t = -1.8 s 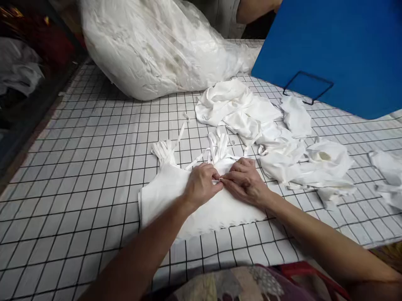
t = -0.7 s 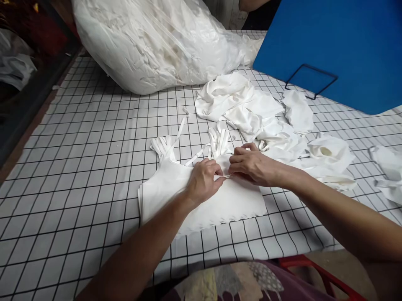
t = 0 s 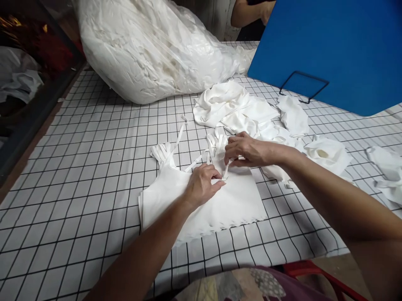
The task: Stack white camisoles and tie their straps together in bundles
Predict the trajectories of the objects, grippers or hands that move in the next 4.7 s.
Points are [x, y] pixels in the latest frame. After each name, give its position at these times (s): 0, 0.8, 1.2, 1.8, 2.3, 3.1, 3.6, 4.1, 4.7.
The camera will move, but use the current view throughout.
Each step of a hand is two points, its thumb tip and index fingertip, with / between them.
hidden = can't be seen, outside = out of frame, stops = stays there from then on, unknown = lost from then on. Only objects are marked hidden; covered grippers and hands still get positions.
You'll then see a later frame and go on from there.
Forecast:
white camisole: [203, 205] [203, 201] [205, 206] [200, 208] [204, 205] [206, 202] [191, 216] [202, 207] [200, 212]
left hand: [224, 182]/[221, 182] [224, 180]/[224, 160] [226, 179]/[226, 166] [171, 212]/[175, 188] [191, 195]/[191, 175] [194, 197]/[191, 176] [193, 196]/[191, 174] [194, 195]/[187, 192] [190, 195]/[191, 187]
right hand: [229, 164]/[229, 165] [216, 135]/[216, 134] [227, 177]/[225, 157] [221, 192]/[221, 169] [198, 131]/[195, 133] [168, 141]/[169, 140] [209, 236]/[207, 236] [169, 181]/[178, 177] [176, 185]/[185, 186]

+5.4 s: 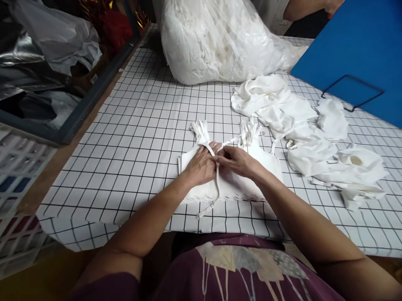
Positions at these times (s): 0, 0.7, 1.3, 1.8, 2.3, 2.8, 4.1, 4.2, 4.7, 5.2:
white camisole: [231, 178] [233, 175] [235, 172] [227, 174] [227, 174] [228, 176] [232, 178] [233, 177] [236, 176] [240, 176]
left hand: [219, 164]/[226, 151] [225, 167]/[224, 152] [224, 162]/[226, 143] [213, 148]/[208, 134] [209, 147]/[208, 149] [212, 161]/[210, 158] [209, 157]/[209, 155] [202, 149]/[203, 148] [197, 145]/[196, 144] [202, 106]/[200, 111]

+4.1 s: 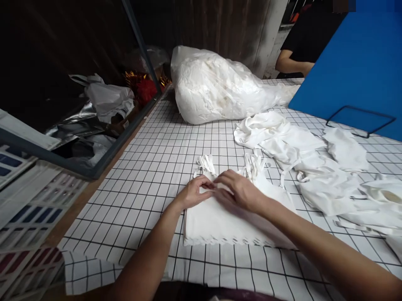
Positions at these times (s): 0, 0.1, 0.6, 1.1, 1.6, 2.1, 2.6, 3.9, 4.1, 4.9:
white camisole: [371, 217] [371, 217] [371, 217] [371, 217] [371, 217] [371, 217] [371, 217] outside outside outside
left hand: [214, 192]/[213, 190] [207, 184]/[208, 182] [202, 179]/[202, 178] [206, 145]/[205, 148] [209, 157]/[202, 154] [203, 160]/[203, 154] [222, 169]/[220, 167] [343, 199]/[341, 197] [363, 204]/[351, 201] outside
right hand: [218, 190]/[214, 186] [218, 203]/[211, 194] [219, 212]/[211, 196] [220, 210]/[211, 195] [219, 211]/[210, 194] [220, 211]/[212, 193] [266, 175]/[257, 172] unknown

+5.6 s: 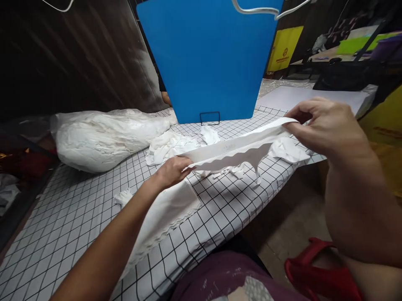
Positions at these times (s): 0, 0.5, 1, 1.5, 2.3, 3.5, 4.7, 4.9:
white camisole: [239, 150] [200, 165] [159, 153] [131, 174] [139, 179] [116, 155] [161, 207] [164, 209]
left hand: [197, 169]/[195, 169] [129, 169]/[125, 174] [34, 143]/[37, 157] [23, 179]/[27, 186] unknown
right hand: [284, 123]/[283, 121] [240, 142]/[231, 141] [205, 110]/[196, 116] [180, 143]/[183, 145] [163, 126]/[173, 123] [140, 122]/[147, 121] [196, 199]/[193, 198] [198, 202]/[194, 202]

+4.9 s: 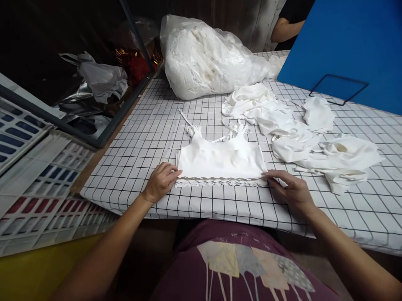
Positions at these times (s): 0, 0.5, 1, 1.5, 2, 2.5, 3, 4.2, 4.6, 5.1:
white camisole: [221, 160] [219, 161] [219, 159] [219, 165] [218, 164] [219, 148] [217, 160] [219, 154] [220, 152] [220, 151]
left hand: [175, 175]/[183, 173] [176, 181]/[184, 176] [255, 165]/[259, 156] [257, 166]/[259, 150] [257, 168]/[259, 150] [257, 168]/[259, 150] [256, 167]/[258, 151] [254, 168]/[259, 150] [254, 168]/[259, 150] [248, 146]/[248, 123]
right hand: [269, 179]/[263, 175] [271, 186]/[262, 180] [264, 161]/[257, 162] [233, 133]/[238, 131] [239, 96]/[239, 97] [254, 86]/[245, 87] [247, 132]/[251, 142] [264, 186]/[272, 192] [277, 182]/[265, 185] [257, 111]/[249, 116]

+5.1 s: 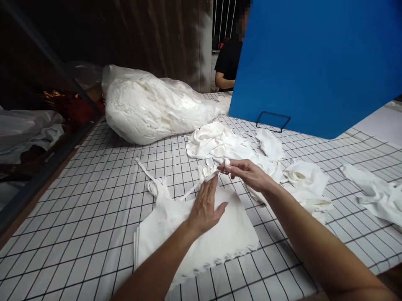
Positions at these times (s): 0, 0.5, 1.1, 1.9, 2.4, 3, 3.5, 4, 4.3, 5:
left hand: [225, 201]/[219, 175] [209, 188]/[201, 167] [210, 194]/[213, 195] [210, 186]/[211, 171] [208, 184]/[207, 171] [206, 186]/[206, 180] [215, 211]/[212, 204] [216, 210]/[214, 209] [217, 211]/[213, 211] [216, 211]/[210, 212]
right hand: [225, 167]/[218, 171] [221, 184]/[220, 188] [218, 197]/[222, 200] [229, 233]/[235, 234] [228, 235]/[236, 233] [225, 221]/[231, 225] [218, 199]/[223, 203] [219, 201]/[224, 204] [221, 205]/[225, 207] [214, 203]/[214, 205]

